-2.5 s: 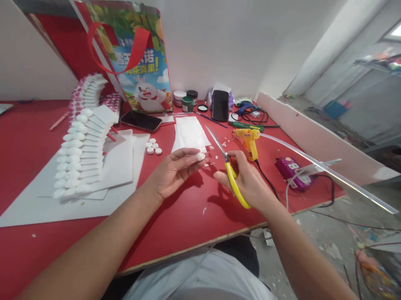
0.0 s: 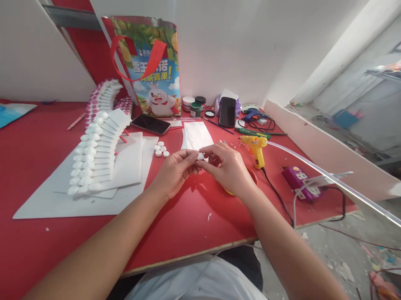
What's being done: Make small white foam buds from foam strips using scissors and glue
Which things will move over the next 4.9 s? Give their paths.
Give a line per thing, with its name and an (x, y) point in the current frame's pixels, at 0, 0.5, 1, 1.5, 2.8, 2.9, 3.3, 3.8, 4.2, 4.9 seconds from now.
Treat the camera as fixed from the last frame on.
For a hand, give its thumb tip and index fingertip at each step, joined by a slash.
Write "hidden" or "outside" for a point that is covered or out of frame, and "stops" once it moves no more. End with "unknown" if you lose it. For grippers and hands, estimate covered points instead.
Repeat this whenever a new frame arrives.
small white foam bud: (200, 156) (201, 156) (203, 153) (200, 157) (180, 149) (170, 142) (158, 160) (158, 156) stops
left hand: (203, 152)/(201, 157) (204, 153)/(199, 157) (199, 149)/(200, 154) (205, 156)/(202, 156) (182, 152)/(181, 148) (173, 146)/(172, 144) (157, 161)/(156, 165) (156, 159)/(152, 156) (168, 129)/(168, 132) (190, 152)/(194, 153)
right hand: (199, 161)/(198, 155) (200, 161)/(198, 153) (204, 156)/(204, 152) (199, 158)/(202, 156) (210, 148)/(210, 152) (211, 148)/(211, 152) (210, 149)/(211, 153) (210, 150)/(210, 155) (205, 142)/(203, 140) (199, 150)/(203, 149)

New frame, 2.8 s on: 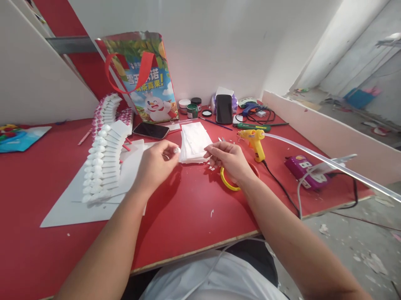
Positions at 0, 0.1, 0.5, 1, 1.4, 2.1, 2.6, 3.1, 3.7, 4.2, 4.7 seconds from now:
small white foam bud: (178, 151) (168, 145) (159, 163) (159, 160) (159, 160) (159, 160) (159, 160) (159, 160) hidden hidden hidden
thin white foam strip: (195, 141) (195, 141) (195, 141) (195, 141) (195, 141) (195, 141) (196, 139) (218, 124) (189, 144) (198, 156) (203, 156)
left hand: (180, 153)/(179, 149) (171, 149)/(170, 146) (159, 164)/(158, 168) (158, 163)/(153, 160) (164, 132)/(164, 136) (189, 152)/(192, 153) (187, 154)/(189, 158) (189, 154)/(190, 157) (185, 146)/(180, 151) (188, 147)/(186, 148) (181, 148)/(188, 144)
right hand: (205, 146)/(206, 151) (206, 146)/(207, 150) (205, 147)/(207, 151) (206, 148)/(207, 153) (201, 141)/(200, 139) (198, 149)/(202, 148) (196, 153)/(202, 148) (225, 127)/(228, 132) (211, 132)/(209, 145) (199, 155)/(201, 150) (207, 142)/(202, 141)

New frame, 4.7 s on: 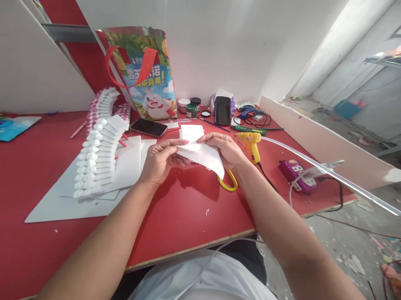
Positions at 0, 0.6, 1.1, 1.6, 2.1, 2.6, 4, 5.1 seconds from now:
thin white foam strip: (202, 156) (199, 158) (201, 158) (204, 169) (206, 170) (205, 172) (189, 158) (187, 156)
left hand: (180, 147)/(186, 143) (192, 150)/(188, 137) (183, 147)/(186, 145) (192, 157)/(196, 155) (185, 152)/(192, 150) (193, 148)/(190, 153) (193, 145)/(187, 158) (189, 151)/(186, 165)
right hand: (205, 142)/(201, 141) (197, 148)/(202, 141) (204, 146)/(209, 148) (189, 144)/(189, 160) (186, 161)/(194, 165) (187, 147)/(184, 165) (194, 156)/(194, 164) (193, 161)/(194, 165)

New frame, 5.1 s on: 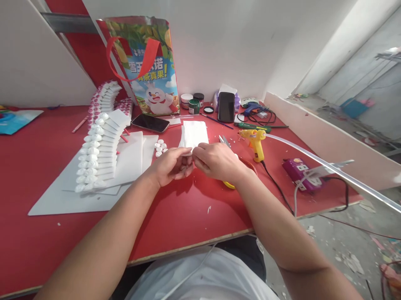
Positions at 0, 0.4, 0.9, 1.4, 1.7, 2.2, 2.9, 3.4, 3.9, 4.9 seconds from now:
thin white foam strip: (190, 152) (193, 155) (189, 153) (195, 154) (216, 173) (209, 172) (205, 168) (207, 168) (212, 170) (212, 166)
left hand: (192, 148)/(189, 162) (195, 156)/(189, 164) (189, 146)/(191, 161) (193, 148)/(189, 156) (193, 150)/(190, 159) (190, 156)/(194, 160) (191, 144)/(194, 149) (190, 144)/(193, 147) (194, 149)/(196, 155) (197, 149)/(199, 149)
right hand: (196, 158)/(197, 162) (196, 156)/(201, 166) (195, 154)/(199, 162) (196, 149)/(198, 154) (196, 149)/(201, 157) (197, 151)/(201, 153) (197, 142)/(190, 148) (190, 143)/(197, 147) (197, 151)/(201, 151) (197, 150)/(199, 150)

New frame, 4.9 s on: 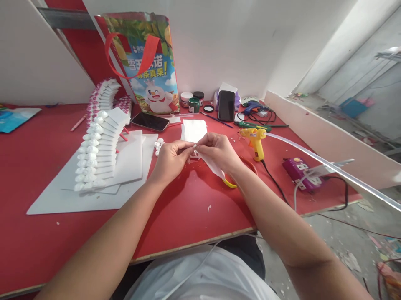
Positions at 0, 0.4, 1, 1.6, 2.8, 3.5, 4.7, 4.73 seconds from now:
thin white foam strip: (212, 165) (210, 161) (211, 167) (213, 167) (210, 157) (205, 167) (205, 155) (205, 155)
left hand: (197, 148)/(199, 148) (194, 145)/(196, 144) (195, 146)/(196, 147) (196, 147)/(201, 149) (191, 141)/(195, 140) (195, 143)/(198, 144) (191, 143)/(195, 141) (191, 142)/(194, 140)
right hand: (197, 149)/(199, 149) (192, 145)/(200, 147) (196, 147)/(200, 151) (198, 147)/(201, 153) (193, 137)/(194, 145) (196, 145)/(201, 151) (198, 125)/(197, 145) (200, 122)/(196, 144)

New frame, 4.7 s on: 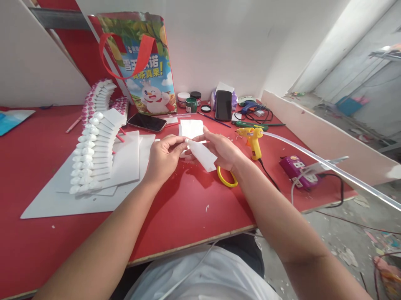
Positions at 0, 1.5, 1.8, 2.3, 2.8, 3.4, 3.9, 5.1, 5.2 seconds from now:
thin white foam strip: (202, 155) (205, 156) (207, 155) (197, 155) (200, 153) (198, 154) (203, 151) (194, 143) (195, 143)
left hand: (188, 142)/(191, 140) (193, 142)/(197, 141) (193, 143)/(197, 142) (193, 142)/(195, 140) (192, 142)/(199, 136) (196, 141)/(197, 144) (192, 140)/(193, 140) (194, 142)/(197, 140) (194, 142)/(198, 140)
right hand: (196, 122)/(193, 144) (199, 133)/(189, 144) (192, 137)/(193, 146) (193, 142)/(199, 152) (193, 139)/(196, 151) (190, 143)/(195, 152) (195, 134)/(188, 143) (193, 142)/(193, 151) (192, 142)/(194, 152)

